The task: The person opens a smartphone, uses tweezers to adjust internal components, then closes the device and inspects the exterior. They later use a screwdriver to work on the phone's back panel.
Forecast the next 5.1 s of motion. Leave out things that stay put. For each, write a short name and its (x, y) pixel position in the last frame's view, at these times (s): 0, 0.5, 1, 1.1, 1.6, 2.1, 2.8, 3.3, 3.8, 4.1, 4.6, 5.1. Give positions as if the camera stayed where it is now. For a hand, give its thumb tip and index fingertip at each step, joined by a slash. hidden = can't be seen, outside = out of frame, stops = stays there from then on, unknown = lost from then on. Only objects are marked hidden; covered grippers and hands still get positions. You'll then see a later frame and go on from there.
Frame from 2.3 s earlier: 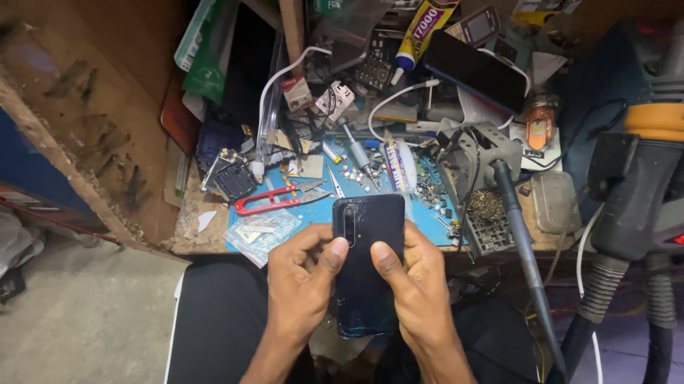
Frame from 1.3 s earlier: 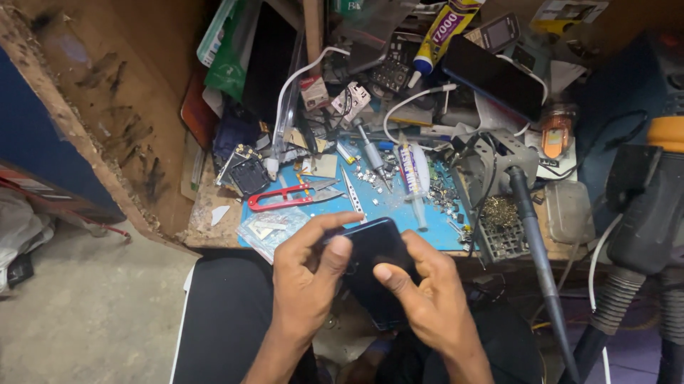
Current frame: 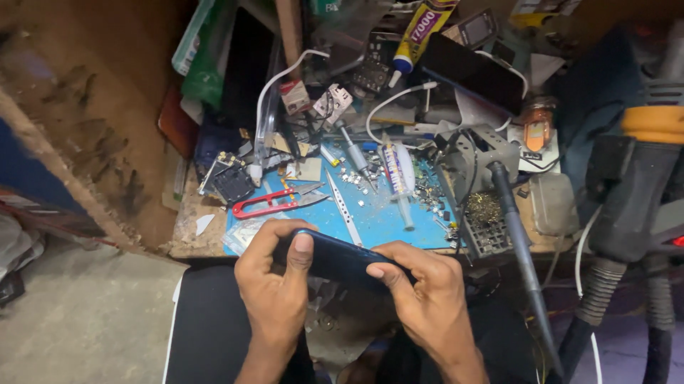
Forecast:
dark blue smartphone with cracked back and no screen: (340, 265) (344, 265) (344, 259) (346, 266) (364, 274) (382, 279) (363, 289) (363, 287) (354, 298) (350, 298) (355, 303) (363, 297)
left hand: (309, 233)/(307, 228) (327, 246)/(306, 243) (252, 228)/(253, 209) (260, 222)/(265, 207) (354, 271)/(350, 254) (365, 269)/(354, 231) (351, 257)/(355, 246) (356, 261)/(359, 249) (329, 243)/(344, 234) (346, 252)/(338, 238) (311, 234)/(317, 226) (286, 236)/(310, 231)
right hand: (370, 265)/(374, 255) (374, 266)/(378, 244) (410, 241)/(389, 228) (403, 249)/(384, 240) (392, 260)/(394, 261) (421, 246)/(402, 245) (387, 258)/(364, 258) (386, 257)/(373, 268) (364, 261)/(345, 245) (357, 270)/(345, 251) (358, 270)/(340, 253) (379, 256)/(359, 241)

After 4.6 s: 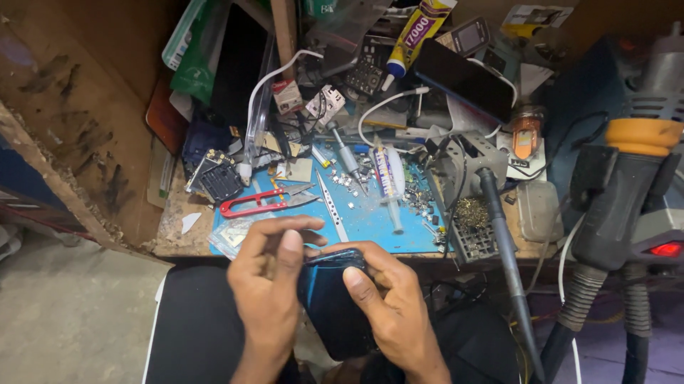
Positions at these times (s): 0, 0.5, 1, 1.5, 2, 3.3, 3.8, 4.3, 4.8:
dark blue smartphone with cracked back and no screen: (342, 305) (350, 299) (364, 296) (369, 287) (382, 283) (343, 253) (344, 251) (344, 252) (346, 244)
left hand: (300, 235)/(306, 227) (274, 236)/(299, 231) (328, 251)/(330, 233) (356, 272)/(348, 228) (374, 282)/(368, 255) (330, 249)/(306, 228) (330, 240)/(302, 235) (329, 238)/(304, 236) (328, 234)/(300, 232)
right hand: (346, 272)/(328, 255) (368, 259)/(348, 243) (392, 248)/(372, 228) (413, 238)/(391, 217) (391, 249)/(408, 240) (371, 251)/(387, 243) (368, 248)/(383, 244) (371, 247)/(386, 246) (399, 242)/(381, 223)

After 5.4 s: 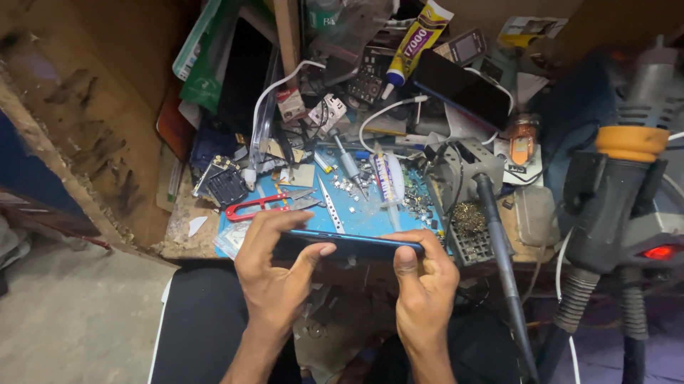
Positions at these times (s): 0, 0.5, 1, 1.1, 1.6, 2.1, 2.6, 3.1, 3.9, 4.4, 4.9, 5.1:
dark blue smartphone with cracked back and no screen: (346, 247) (327, 257) (350, 265) (343, 270) (346, 299) (348, 305) (348, 301) (372, 272) (338, 253) (362, 237) (343, 239) (339, 244)
left hand: (334, 244)/(303, 217) (278, 234)/(282, 228) (315, 241)/(314, 225) (310, 238)/(316, 231) (336, 261)/(337, 266) (338, 252)/(341, 257) (340, 257)/(340, 267) (350, 272)/(346, 257) (326, 257)/(288, 218) (365, 234)/(324, 190) (340, 229)/(301, 211) (340, 237)/(299, 227)
right hand: (400, 247)/(388, 244) (386, 259)/(363, 243) (372, 261)/(367, 266) (362, 260)/(377, 281) (374, 256)/(363, 256) (370, 261)/(361, 269) (357, 263)/(354, 270) (441, 241)/(421, 240) (393, 253)/(390, 243) (423, 241)/(409, 235) (408, 252)/(396, 229) (402, 252)/(384, 243)

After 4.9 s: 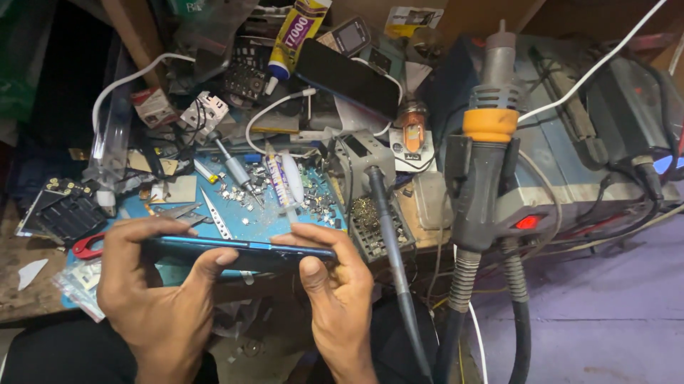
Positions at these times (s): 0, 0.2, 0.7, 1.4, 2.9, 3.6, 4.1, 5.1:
dark blue smartphone with cracked back and no screen: (237, 256) (236, 262) (242, 264) (255, 272) (239, 280) (221, 286) (228, 288) (236, 286)
left hand: (235, 244)/(184, 231) (236, 253)/(185, 249) (239, 255)/(184, 253) (278, 278)/(246, 252) (266, 271)/(248, 255) (238, 266)/(224, 249) (244, 268)/(230, 259) (259, 278)/(242, 255)
right hand: (307, 260)/(299, 234) (304, 259)/(291, 250) (286, 269)/(294, 243) (294, 269)/(308, 265) (300, 260)/(287, 248) (295, 256)/(268, 222) (295, 267)/(275, 249) (285, 276)/(285, 241)

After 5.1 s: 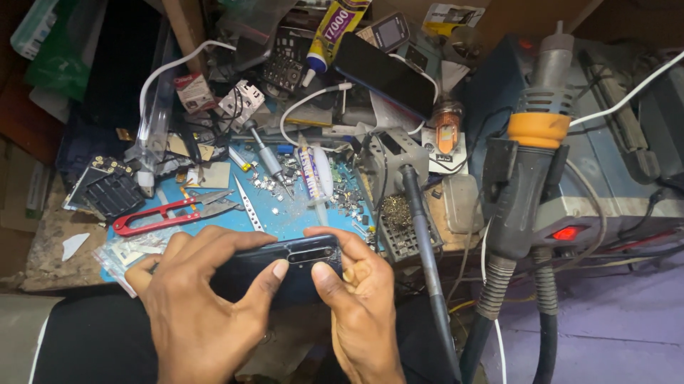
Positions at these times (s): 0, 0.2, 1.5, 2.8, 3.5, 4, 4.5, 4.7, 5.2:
dark blue smartphone with cracked back and no screen: (262, 274) (263, 275) (278, 270) (270, 261) (268, 265) (276, 261) (279, 262) (269, 274) (260, 278)
left hand: (285, 268)/(270, 244) (288, 269)/(272, 248) (295, 272)/(279, 256) (249, 254)/(246, 245) (234, 247)/(236, 239) (258, 253)/(259, 245) (248, 257)/(226, 205) (247, 253)/(225, 208) (238, 247)/(225, 225)
right hand: (310, 268)/(311, 234) (311, 266)/(314, 232) (345, 260)/(316, 260) (338, 270)/(320, 275) (286, 274)/(274, 240) (289, 274)/(280, 241) (295, 278)/(289, 250) (278, 291)/(287, 276) (278, 298)/(281, 281)

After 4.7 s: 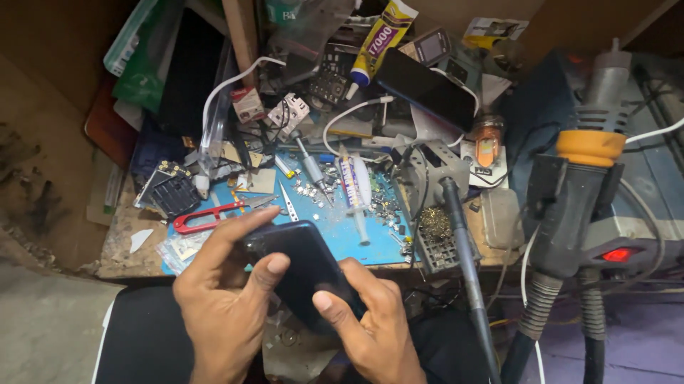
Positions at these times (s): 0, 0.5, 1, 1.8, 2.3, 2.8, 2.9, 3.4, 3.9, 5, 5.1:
dark blue smartphone with cracked back and no screen: (308, 277) (299, 280) (299, 291) (308, 282) (296, 295) (298, 267) (289, 267) (278, 263) (268, 268) (265, 279) (265, 280)
left hand: (291, 256)/(270, 212) (282, 249)/(270, 228) (288, 262)/(272, 260) (310, 267)/(262, 250) (273, 299)/(239, 258) (268, 236)/(286, 202) (261, 235)/(288, 211) (249, 229)/(279, 207) (205, 228)/(242, 204) (177, 227)/(236, 173) (176, 227)/(237, 170)
right hand: (315, 294)/(323, 281) (315, 301)/(318, 285) (306, 308)/(308, 289) (329, 285)/(336, 270) (382, 261)/(327, 259) (327, 280)/(333, 243) (323, 284)/(324, 248) (313, 282)/(293, 270) (311, 287)/(296, 278) (308, 291)/(281, 283) (307, 291)/(279, 286)

